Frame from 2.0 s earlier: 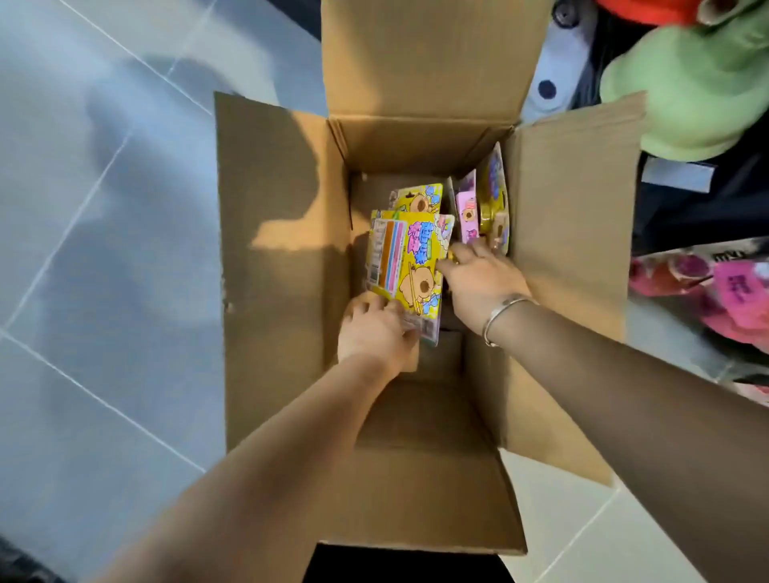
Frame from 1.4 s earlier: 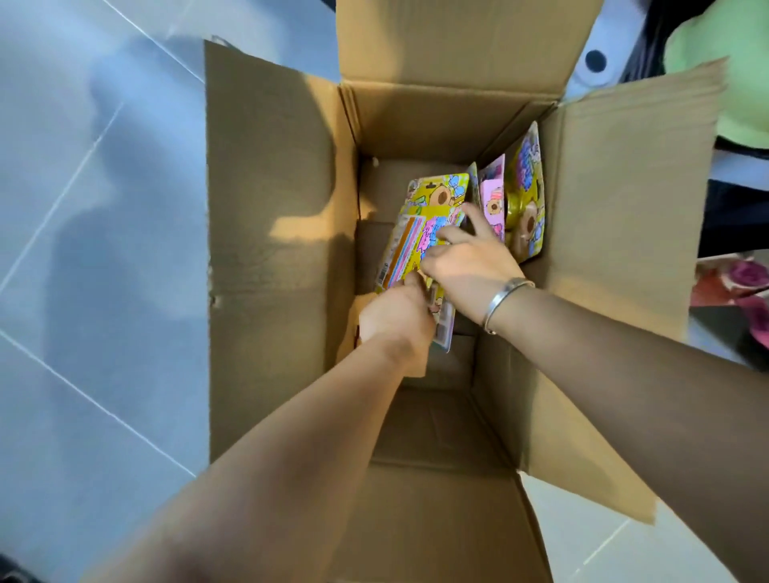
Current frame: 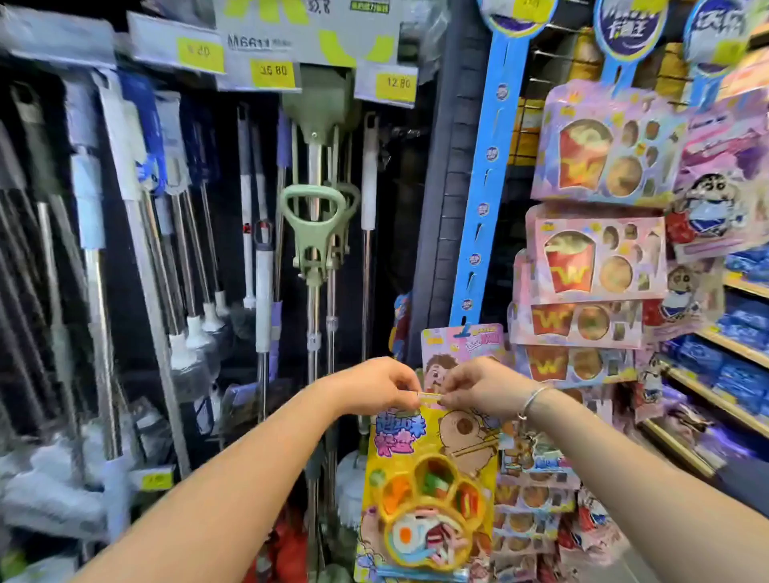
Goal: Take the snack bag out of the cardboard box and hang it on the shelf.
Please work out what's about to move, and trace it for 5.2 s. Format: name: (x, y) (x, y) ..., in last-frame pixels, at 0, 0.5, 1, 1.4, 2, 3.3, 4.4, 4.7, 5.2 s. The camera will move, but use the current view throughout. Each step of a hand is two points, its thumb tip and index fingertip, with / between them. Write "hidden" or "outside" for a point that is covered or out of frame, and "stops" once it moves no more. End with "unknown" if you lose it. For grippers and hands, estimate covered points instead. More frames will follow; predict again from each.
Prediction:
yellow paw-shaped candy pack: (427, 493) (475, 350) (474, 337) (476, 347) (486, 360) stops
left hand: (419, 402)/(418, 410) (463, 263)/(466, 268) (462, 256)/(444, 252) (466, 266)/(445, 261) (437, 294)/(421, 275) outside outside outside outside
right hand: (438, 402)/(442, 405) (476, 260)/(484, 267) (483, 264)/(474, 269) (480, 273)/(478, 284) (486, 270)/(477, 264) outside outside outside outside

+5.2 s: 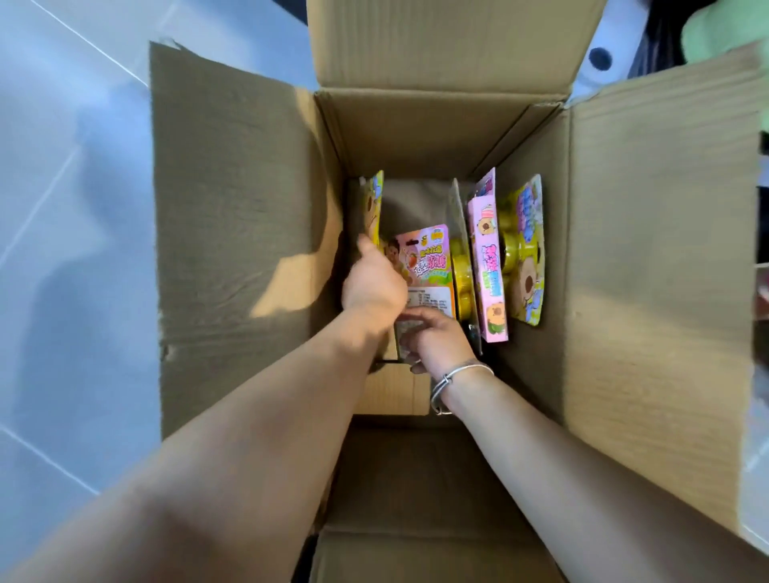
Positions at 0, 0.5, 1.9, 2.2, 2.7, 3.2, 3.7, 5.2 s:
yellow candy pack with green paw tray: (374, 226) (587, 354) hidden hidden hidden hidden hidden hidden

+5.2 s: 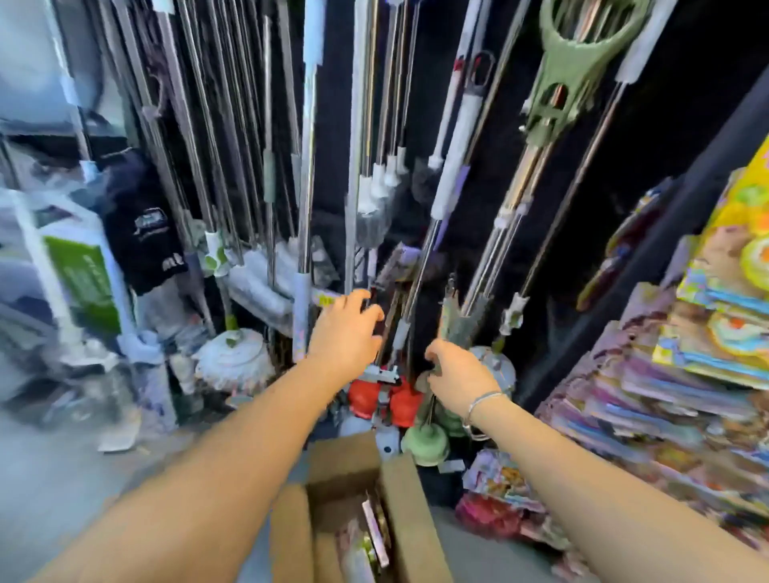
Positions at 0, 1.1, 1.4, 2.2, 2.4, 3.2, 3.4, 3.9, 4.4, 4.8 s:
pink candy pack with black bowl: (353, 553) (353, 553) (354, 563) (328, 567) (352, 540) (469, 439) (551, 409) outside outside outside
left hand: (380, 333)/(377, 311) (349, 558)/(346, 548) outside outside (343, 557)/(342, 557) (488, 378)/(485, 375) (580, 321)/(577, 323) outside outside outside
right hand: (434, 372)/(427, 357) outside outside outside (378, 574)/(375, 554) (490, 382)/(504, 387) (588, 332)/(603, 337) outside outside outside

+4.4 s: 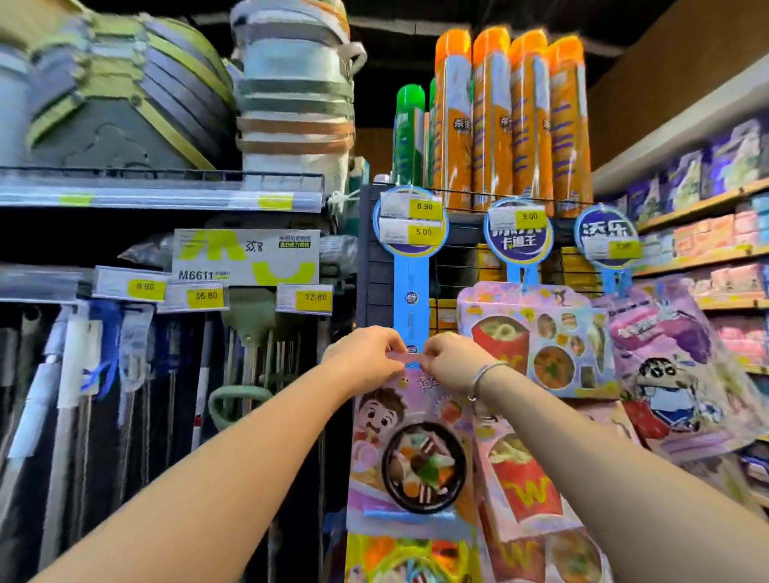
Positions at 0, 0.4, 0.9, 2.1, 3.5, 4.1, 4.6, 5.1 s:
pink candy pack with black bowl: (415, 447) (408, 442) (400, 460) (411, 516) stops
left hand: (401, 364)/(406, 354) (394, 359)/(391, 349) (394, 368)/(383, 358) outside outside outside outside outside
right hand: (423, 359)/(426, 370) (421, 354)/(408, 356) (422, 366)/(413, 364) outside unknown

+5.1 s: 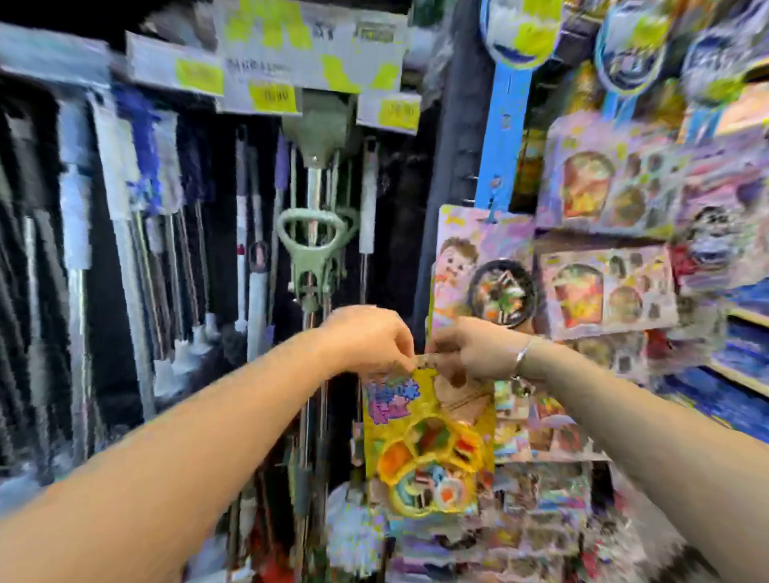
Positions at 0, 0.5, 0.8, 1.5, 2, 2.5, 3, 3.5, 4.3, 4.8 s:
yellow paw-shaped candy pack: (429, 447) (504, 253) (503, 227) (493, 231) (484, 232) (490, 246) stops
pastel fries candy box: (613, 180) (613, 180) (613, 180) (613, 180) (613, 180) (613, 180) (608, 186) (617, 167) (620, 228) (622, 216)
left hand: (418, 365)/(413, 362) (518, 144)/(508, 163) (508, 113)/(486, 122) (497, 117)/(470, 118) (497, 111)/(472, 113) (512, 120)/(487, 109) (574, 109)/(567, 98) (580, 85)/(573, 90) (555, 169)/(547, 177) (577, 150)/(560, 153)
right hand: (440, 365)/(438, 373) (533, 160)/(541, 167) (518, 128)/(516, 140) (515, 136)/(489, 136) (511, 136)/(498, 144) (554, 104)/(558, 90) (637, 117)/(628, 115) (650, 87)/(622, 90) (614, 163)/(627, 170) (614, 149)/(605, 161)

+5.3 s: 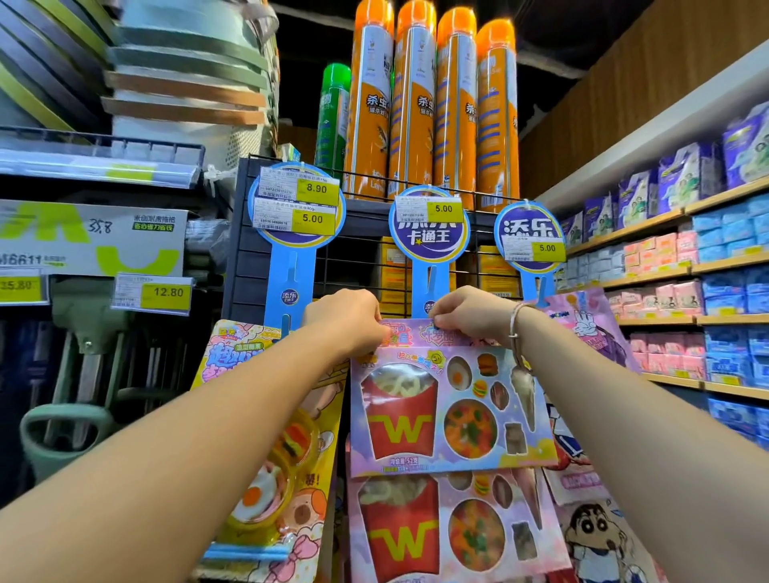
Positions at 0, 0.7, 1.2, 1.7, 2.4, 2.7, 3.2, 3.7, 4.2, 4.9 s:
pastel fries candy box: (448, 400) (451, 428) (441, 430) hidden hidden hidden hidden hidden hidden hidden
left hand: (390, 325)/(376, 328) (391, 350)/(370, 338) (305, 312)/(308, 305) outside unknown
right hand: (431, 315)/(424, 326) (420, 342)/(434, 330) (319, 310)/(326, 304) outside unknown

